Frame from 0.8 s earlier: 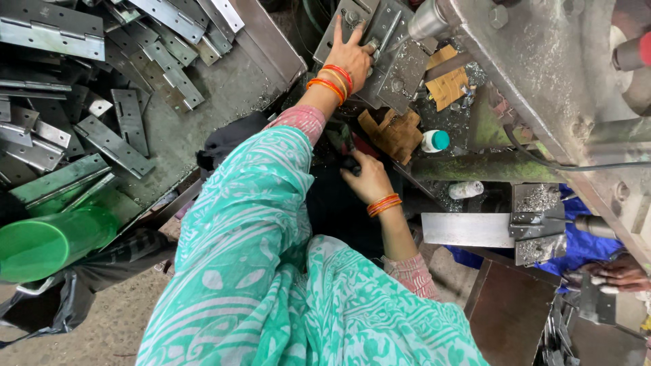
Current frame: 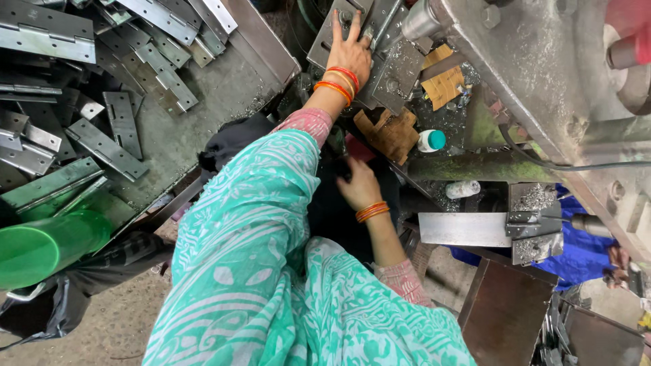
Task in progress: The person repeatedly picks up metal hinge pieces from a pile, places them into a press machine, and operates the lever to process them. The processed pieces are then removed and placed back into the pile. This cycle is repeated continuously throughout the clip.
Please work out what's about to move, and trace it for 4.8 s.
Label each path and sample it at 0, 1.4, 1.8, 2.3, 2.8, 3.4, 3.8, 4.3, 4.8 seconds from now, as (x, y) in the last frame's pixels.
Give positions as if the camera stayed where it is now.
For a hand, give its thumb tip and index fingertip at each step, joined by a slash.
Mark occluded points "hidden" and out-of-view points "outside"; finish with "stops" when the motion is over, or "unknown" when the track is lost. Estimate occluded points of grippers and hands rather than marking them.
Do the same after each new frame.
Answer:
steel hinge: (384, 27) (368, 48) (353, 48) (414, 93) (376, 80) (372, 57) (371, 51) (373, 37) (380, 32)
machine lever with black handle: (343, 167) (343, 160) (348, 157) (367, 172) (367, 172) (342, 172) (342, 168) (333, 171) (337, 171)
left hand: (366, 61)/(361, 54) (348, 95)/(342, 90) (352, 100)/(353, 92) (393, 82)/(397, 67) (364, 70)/(367, 55) (355, 83)/(354, 78) (353, 83)/(350, 75) (359, 66)/(353, 62) (363, 62)/(360, 59)
right hand: (336, 177)/(342, 159) (339, 171)/(343, 154) (341, 165)/(346, 146) (406, 119)/(413, 117) (381, 122)/(384, 114) (337, 188)/(344, 161) (338, 182)/(347, 157) (324, 187)/(329, 167) (332, 185)/(338, 165)

